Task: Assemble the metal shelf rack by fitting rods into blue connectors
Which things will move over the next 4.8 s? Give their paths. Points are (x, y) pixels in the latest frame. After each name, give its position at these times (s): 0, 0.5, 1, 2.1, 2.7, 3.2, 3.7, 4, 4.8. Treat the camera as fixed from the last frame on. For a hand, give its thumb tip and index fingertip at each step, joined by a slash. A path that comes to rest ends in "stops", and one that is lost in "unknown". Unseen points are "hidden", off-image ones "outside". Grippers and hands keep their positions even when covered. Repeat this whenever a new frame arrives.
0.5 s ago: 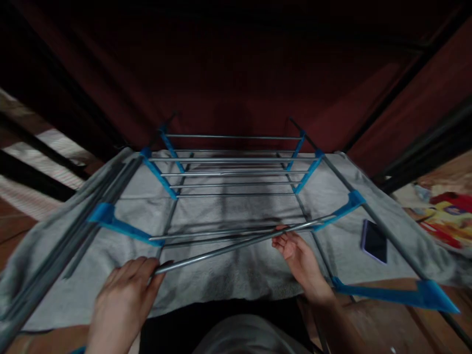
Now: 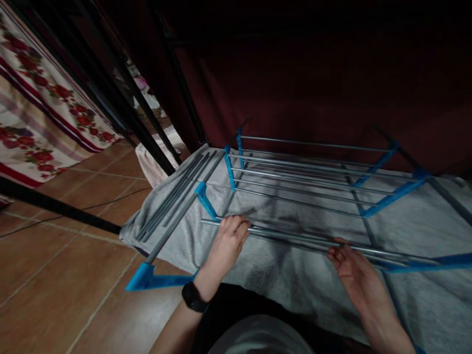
silver metal rod: (286, 238) (289, 229) (290, 228) (291, 228) (294, 227) (294, 227) (295, 226) (289, 223) (292, 229)
left hand: (247, 231)/(250, 226) (251, 223)/(255, 219) (251, 222)/(255, 218) (249, 222)/(255, 216) (251, 220)/(254, 213) (251, 220)/(254, 212) (251, 221)/(254, 212) (254, 222)/(256, 211) (250, 221)/(256, 215)
right hand: (344, 247)/(342, 245) (342, 241)/(338, 240) (342, 241)/(337, 239) (339, 241)/(337, 242) (344, 235)/(335, 236) (345, 235)/(335, 235) (345, 235)/(336, 236) (345, 237)/(339, 241) (343, 241)/(341, 246)

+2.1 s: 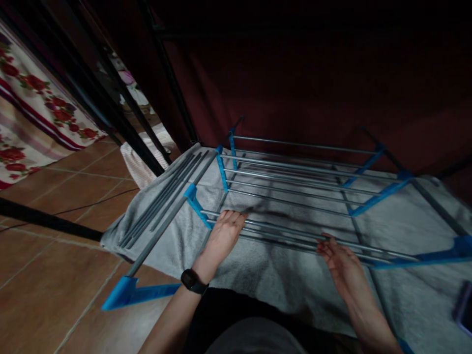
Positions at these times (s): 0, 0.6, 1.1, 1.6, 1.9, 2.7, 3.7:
left hand: (241, 224)/(247, 218) (243, 223)/(247, 215) (243, 223)/(246, 214) (244, 224)/(247, 214) (247, 224)/(249, 213) (243, 224)/(248, 217) (145, 296)/(151, 291)
right hand: (330, 241)/(328, 243) (334, 236)/(326, 237) (336, 236)/(326, 235) (336, 236)/(327, 237) (336, 238)/(330, 242) (334, 242)/(332, 246) (279, 272)/(276, 270)

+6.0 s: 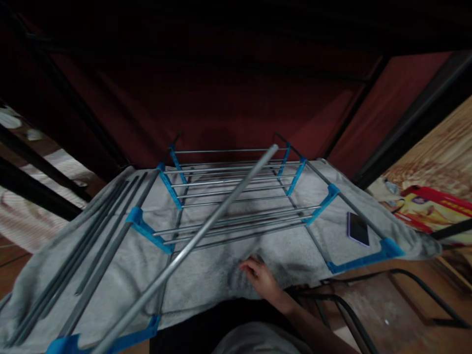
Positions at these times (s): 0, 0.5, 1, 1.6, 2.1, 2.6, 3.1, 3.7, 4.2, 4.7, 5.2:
silver metal rod: hidden (241, 270) (245, 251) (245, 239) (242, 231) (245, 228) (242, 227) (242, 214) (245, 213) (242, 218) (245, 217)
right hand: (246, 271)/(238, 272) (278, 245)/(275, 239) (291, 220)/(286, 222) (292, 215)/(286, 216) (294, 208)/(290, 210) (297, 205)/(290, 207) (271, 232)/(265, 222) (254, 215)/(245, 210) (255, 215)/(247, 210) (257, 218)/(246, 214) (255, 219)/(244, 214)

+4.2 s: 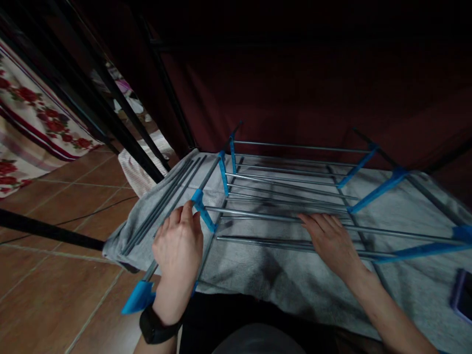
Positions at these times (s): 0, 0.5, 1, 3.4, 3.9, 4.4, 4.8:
left hand: (198, 215)/(191, 204) (246, 233)/(253, 216) (261, 228)/(271, 217) (266, 221)/(281, 212) stops
right hand: (307, 227)/(297, 217) (309, 230)/(294, 221) (305, 231)/(293, 221) (417, 235)/(436, 230) unknown

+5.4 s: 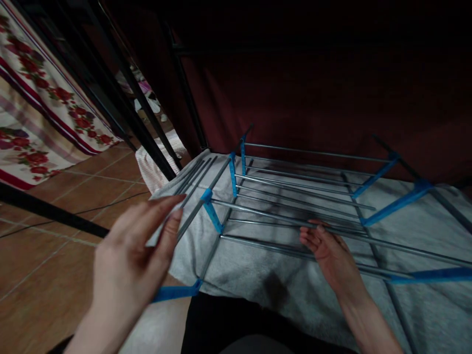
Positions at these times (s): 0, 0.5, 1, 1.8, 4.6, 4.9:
left hand: (189, 213)/(197, 199) (209, 185)/(220, 198) (213, 187)/(218, 197) (215, 190)/(220, 199) unknown
right hand: (318, 227)/(312, 223) (319, 229)/(313, 226) (323, 230)/(317, 227) (323, 231)/(317, 228) (453, 278)/(458, 264) (397, 279)/(395, 273)

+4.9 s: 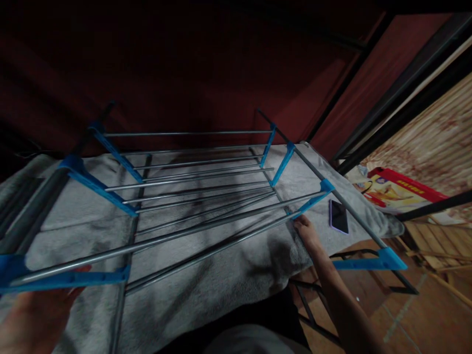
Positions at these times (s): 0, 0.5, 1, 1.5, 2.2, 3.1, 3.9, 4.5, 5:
metal shelf rack with blue connectors: (212, 192) (212, 200) (207, 201) (208, 199) (206, 200) (203, 200) (199, 200) stops
silver metal rod: (223, 244) (223, 244) (223, 244) (225, 244) (215, 246) stops
right hand: (294, 221)/(293, 216) (292, 222)/(295, 223) (285, 241)/(286, 227) (232, 248)/(224, 251) (219, 249)/(214, 242) (221, 246)/(218, 244) (223, 246)/(219, 245) (195, 259)/(183, 248) (108, 288)/(76, 286)

